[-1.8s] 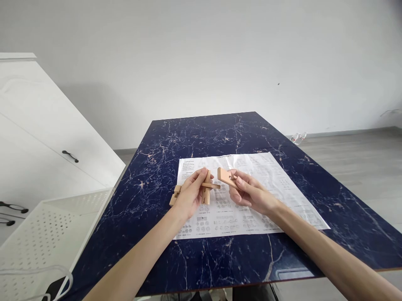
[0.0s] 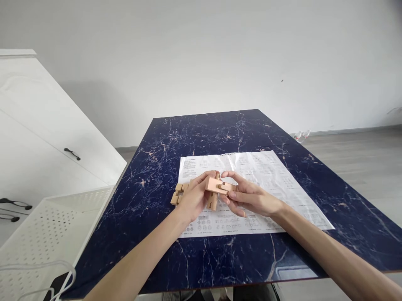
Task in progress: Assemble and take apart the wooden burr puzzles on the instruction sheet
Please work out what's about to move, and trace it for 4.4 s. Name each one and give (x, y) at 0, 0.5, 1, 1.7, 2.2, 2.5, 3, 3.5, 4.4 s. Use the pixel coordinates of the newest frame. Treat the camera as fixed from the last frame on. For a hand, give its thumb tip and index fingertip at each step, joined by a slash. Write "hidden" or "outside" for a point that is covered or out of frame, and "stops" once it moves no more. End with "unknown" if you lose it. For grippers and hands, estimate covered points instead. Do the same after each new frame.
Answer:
reddish wooden cross burr puzzle: (214, 192) (220, 191) (225, 188) (226, 188) (224, 187) (222, 185) (237, 157) (270, 150) hidden
flat slotted reddish wooden piece: (221, 187) (220, 188) (223, 186) (224, 189) (222, 188) (220, 186) (237, 157) (270, 150) hidden
right hand: (229, 195)/(221, 181) (226, 190)/(222, 179) (230, 180)/(225, 180) (229, 180)/(224, 183) (230, 179)/(226, 185) (231, 175)/(230, 186) (247, 160)/(245, 165) (270, 152)/(272, 157) unknown

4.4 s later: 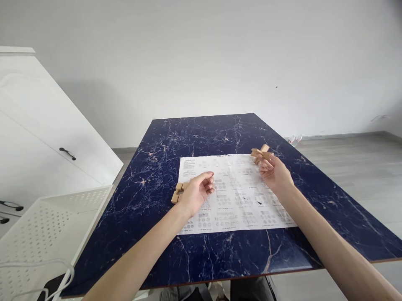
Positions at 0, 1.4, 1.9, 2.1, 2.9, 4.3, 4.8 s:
pale notched wooden bar: (180, 186) (180, 186) (178, 186) (178, 186) (176, 186) (212, 183) (214, 188)
pale notched wooden bar: (175, 197) (175, 197) (176, 197) (176, 196) hidden hidden (215, 199)
left hand: (214, 173)/(212, 177) (211, 184)/(209, 175) (196, 189)/(200, 174) (192, 193)/(203, 174) (207, 183)/(199, 177) (215, 185)/(209, 181) (211, 174)/(217, 180)

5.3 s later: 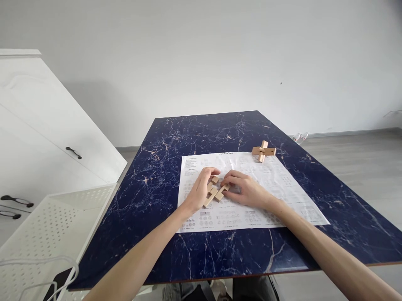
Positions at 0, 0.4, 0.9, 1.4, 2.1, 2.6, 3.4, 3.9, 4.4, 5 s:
pale notched wooden bar: (222, 192) (224, 179) (233, 169) (229, 174) (230, 175) (232, 175) (237, 168) (233, 188) (243, 165) (233, 176)
pale notched wooden bar: (210, 197) (211, 197) (211, 197) (211, 197) (221, 195) (224, 184) (223, 183) (229, 193) (226, 179) (226, 182)
left hand: (209, 170)/(220, 175) (211, 182)/(216, 174) (210, 197)/(220, 175) (210, 187)/(218, 175) (223, 202)/(218, 199) (222, 174)/(225, 187) (221, 175)/(212, 193) (230, 178)/(230, 193) (227, 175)/(227, 180) (234, 193)/(235, 177)
right hand: (224, 191)/(220, 188) (227, 179)/(226, 180) (234, 167)/(237, 177) (232, 172)/(232, 176) (232, 171)/(233, 174) (232, 168)/(234, 176) (245, 162)/(236, 175) (241, 181)/(227, 186) (250, 158)/(240, 163) (239, 167)/(234, 177)

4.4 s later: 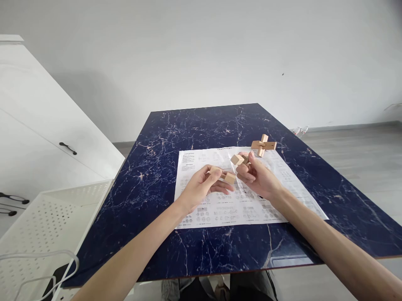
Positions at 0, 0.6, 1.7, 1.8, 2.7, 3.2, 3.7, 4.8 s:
pale notched wooden bar: (241, 160) (231, 172) (223, 183) (223, 184) (221, 176) (221, 177) (221, 180) (231, 183)
pale notched wooden bar: (223, 175) (223, 179) (225, 184) (225, 184) (227, 186) (226, 184) (224, 184) (222, 191)
left hand: (224, 171)/(224, 176) (232, 190)/(233, 173) (238, 198)/(231, 173) (239, 197)/(229, 172) (226, 177)/(230, 170) (234, 195)/(225, 172) (232, 194)/(224, 182) (227, 195)/(231, 178)
right hand: (249, 153)/(237, 159) (237, 163)/(231, 173) (226, 177)/(230, 179) (225, 177)/(230, 179) (229, 172)/(232, 178) (228, 172)/(228, 177) (227, 179)/(226, 177) (228, 170)/(247, 185)

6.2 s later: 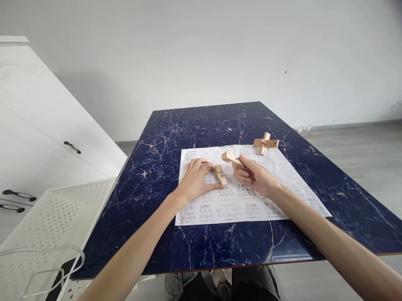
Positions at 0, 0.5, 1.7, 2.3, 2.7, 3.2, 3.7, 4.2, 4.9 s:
pale notched wooden bar: (232, 161) (232, 159) (233, 157) (225, 164) (224, 166) (224, 166) (225, 168) (221, 170) (220, 172)
pale notched wooden bar: (209, 169) (205, 161) (216, 168) (220, 167) (222, 168) (222, 166) (225, 168) (222, 172) (222, 182)
left hand: (225, 189)/(216, 168) (205, 164)/(204, 162) (221, 173)/(226, 166) (231, 176)/(233, 167) (232, 179)/(230, 165) (230, 176)/(229, 165) (233, 180)/(231, 169) (225, 167)/(223, 176) (226, 168)/(222, 183)
right hand: (239, 154)/(239, 171) (239, 155)/(240, 170) (241, 153)/(243, 167) (233, 165)/(232, 170) (233, 170)/(237, 172) (232, 167)/(238, 171) (233, 167)/(239, 173) (229, 170)/(233, 176) (230, 175)/(224, 173)

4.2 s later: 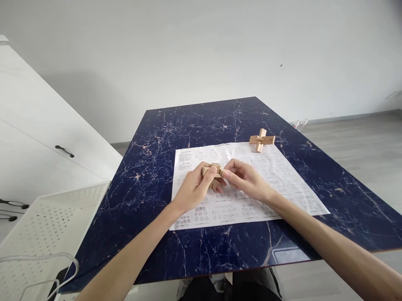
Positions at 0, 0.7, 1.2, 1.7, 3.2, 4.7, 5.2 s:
pale notched wooden bar: (215, 172) (213, 174) (215, 175) (216, 175) (221, 174) (214, 167) (193, 158)
pale notched wooden bar: (215, 174) (216, 184) (218, 184) (218, 185) (220, 182) (215, 169) (194, 158)
left hand: (218, 169)/(217, 178) (219, 171)/(216, 186) (221, 173)/(213, 187) (220, 171)/(211, 187) (217, 168)/(217, 185) (229, 183)/(217, 159) (209, 164)/(196, 152)
right hand: (223, 172)/(228, 177) (224, 177)/(218, 175) (224, 177)/(215, 175) (223, 175)/(217, 177) (223, 169)/(220, 174) (229, 161)/(225, 165) (215, 186)/(220, 178)

